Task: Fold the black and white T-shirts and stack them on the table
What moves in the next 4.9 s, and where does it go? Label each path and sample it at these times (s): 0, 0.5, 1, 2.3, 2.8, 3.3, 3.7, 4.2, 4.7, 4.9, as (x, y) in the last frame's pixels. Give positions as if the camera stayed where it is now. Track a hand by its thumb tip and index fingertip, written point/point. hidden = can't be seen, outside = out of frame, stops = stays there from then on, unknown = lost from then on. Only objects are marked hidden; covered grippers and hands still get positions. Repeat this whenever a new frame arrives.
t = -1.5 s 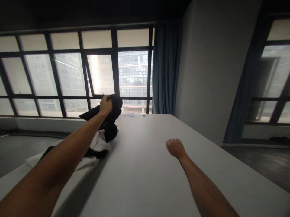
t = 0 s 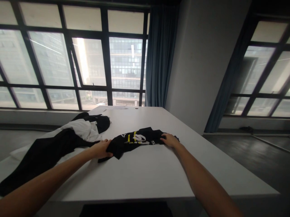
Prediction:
black T-shirt with white and yellow print: (135, 140) (135, 139) (138, 123) (141, 139) (143, 155) (144, 152) (140, 142) (143, 144) (142, 146) (143, 141)
left hand: (113, 151)/(114, 141) (100, 127)/(104, 126) (111, 120)/(117, 119) (120, 171)/(129, 149) (125, 123)/(124, 123) (126, 126)/(127, 126) (123, 119)/(122, 114) (129, 131)/(125, 128) (125, 123)/(125, 122) (126, 113)/(125, 113)
right hand: (161, 139)/(161, 137) (166, 124)/(172, 124) (175, 124)/(176, 124) (166, 140)/(167, 138) (162, 130)/(162, 130) (167, 135)/(166, 133) (158, 127)/(160, 121) (162, 131)/(167, 129) (166, 126)/(166, 126) (165, 117)/(167, 115)

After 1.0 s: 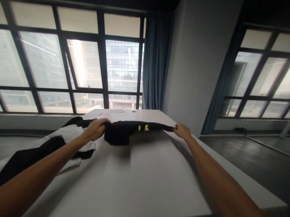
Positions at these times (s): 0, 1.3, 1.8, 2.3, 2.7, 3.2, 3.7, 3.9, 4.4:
black T-shirt with white and yellow print: (136, 129) (139, 146) (141, 164) (142, 160) (138, 149) (141, 151) (140, 153) (141, 147) (139, 144)
left hand: (105, 128)/(113, 126) (116, 187)/(126, 159) (121, 129)/(121, 128) (123, 132)/(124, 131) (120, 124)/(118, 119) (126, 137)/(121, 134) (122, 128)/(122, 127) (123, 117)/(121, 117) (124, 135)/(121, 131)
right hand: (174, 129)/(175, 129) (165, 147)/(166, 144) (161, 136)/(161, 135) (166, 140)/(165, 138) (157, 132)/(159, 126) (160, 136)/(166, 133) (165, 130)/(164, 130) (163, 121)/(165, 119) (156, 133)/(158, 131)

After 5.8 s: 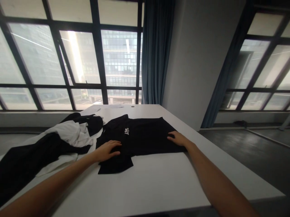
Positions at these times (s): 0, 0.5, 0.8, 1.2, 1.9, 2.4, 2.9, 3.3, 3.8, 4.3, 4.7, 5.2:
black T-shirt with white and yellow print: (140, 137) (138, 141) (139, 143) (137, 140) (138, 135) (133, 135) (136, 136) stops
left hand: (119, 151)/(121, 146) (122, 129)/(121, 129) (123, 121)/(123, 119) (119, 118)/(117, 118) (125, 126)/(126, 123) (100, 170)/(112, 152) (93, 155)/(99, 150) (101, 155)/(102, 153) (99, 151)/(96, 155) (103, 140)/(102, 138) (96, 145)/(98, 141) (93, 153)/(95, 146)
right hand: (169, 136)/(169, 133) (166, 134)/(167, 132) (166, 135)/(167, 132) (163, 135)/(165, 131) (164, 134)/(166, 131) (166, 141)/(166, 136) (184, 142)/(177, 137) (185, 148)/(178, 142) (180, 139)/(184, 142) (174, 134)/(176, 131) (176, 133)/(176, 127) (177, 136)/(176, 130)

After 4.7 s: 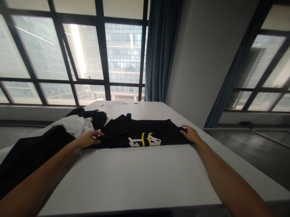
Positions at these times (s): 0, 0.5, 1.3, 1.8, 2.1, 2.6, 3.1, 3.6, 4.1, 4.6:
black T-shirt with white and yellow print: (142, 134) (142, 134) (144, 141) (142, 141) (143, 141) (143, 143) (142, 149) (145, 143) stops
left hand: (102, 140)/(103, 136) (99, 148)/(100, 141) (114, 144)/(112, 140) (110, 134)/(110, 137) (118, 144)/(121, 137) (124, 126)/(123, 127) (125, 119)/(126, 117) (116, 128)/(118, 126) (115, 139)/(116, 137) (123, 146)/(123, 141)
right hand: (182, 132)/(182, 125) (183, 134)/(182, 129) (184, 135)/(182, 132) (175, 136)/(173, 135) (175, 136)/(173, 135) (167, 128)/(169, 129) (167, 126)/(166, 125) (183, 135)/(180, 133) (189, 131)/(184, 129) (185, 134)/(179, 131)

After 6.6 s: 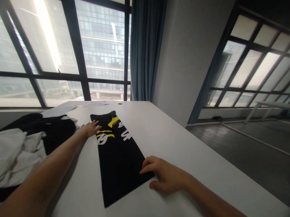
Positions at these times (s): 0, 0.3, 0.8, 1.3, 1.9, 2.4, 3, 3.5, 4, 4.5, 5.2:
black T-shirt with white and yellow print: (117, 148) (112, 156) (88, 192) (86, 187) (87, 188) (88, 187) (90, 192) (94, 186) (92, 186) (96, 181) (96, 181)
left hand: (104, 128)/(105, 124) (106, 152)/(107, 141) outside/(84, 196) outside outside outside (64, 170)/(76, 158) (73, 185)/(84, 173) (87, 197)/(95, 171) (75, 188)/(85, 165) (70, 197)/(77, 192)
right hand: (152, 186)/(139, 175) (147, 182)/(137, 180) (124, 199)/(115, 200) (132, 179)/(123, 185) (134, 183)/(124, 187) (129, 188)/(123, 192) (124, 165)/(125, 158) (125, 174)/(117, 156) (116, 175)/(117, 157) (125, 172)/(124, 159) (129, 167)/(121, 167)

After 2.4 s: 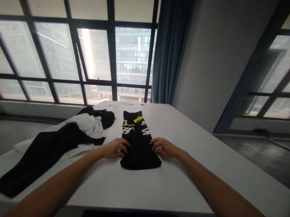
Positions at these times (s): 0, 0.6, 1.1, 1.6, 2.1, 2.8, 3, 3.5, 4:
left hand: (124, 156)/(126, 156) (124, 132)/(124, 130) (125, 143)/(128, 140) (133, 149)/(135, 140) (125, 145)/(127, 137) (124, 148)/(125, 148) (125, 149)/(126, 149) (128, 135)/(126, 131) (128, 140)/(128, 128)
right hand: (156, 151)/(152, 153) (154, 137)/(153, 136) (153, 144)/(148, 133) (148, 143)/(147, 135) (153, 144)/(151, 139) (155, 143)/(149, 143) (157, 143)/(151, 144) (154, 136)/(154, 135) (154, 141)/(151, 133)

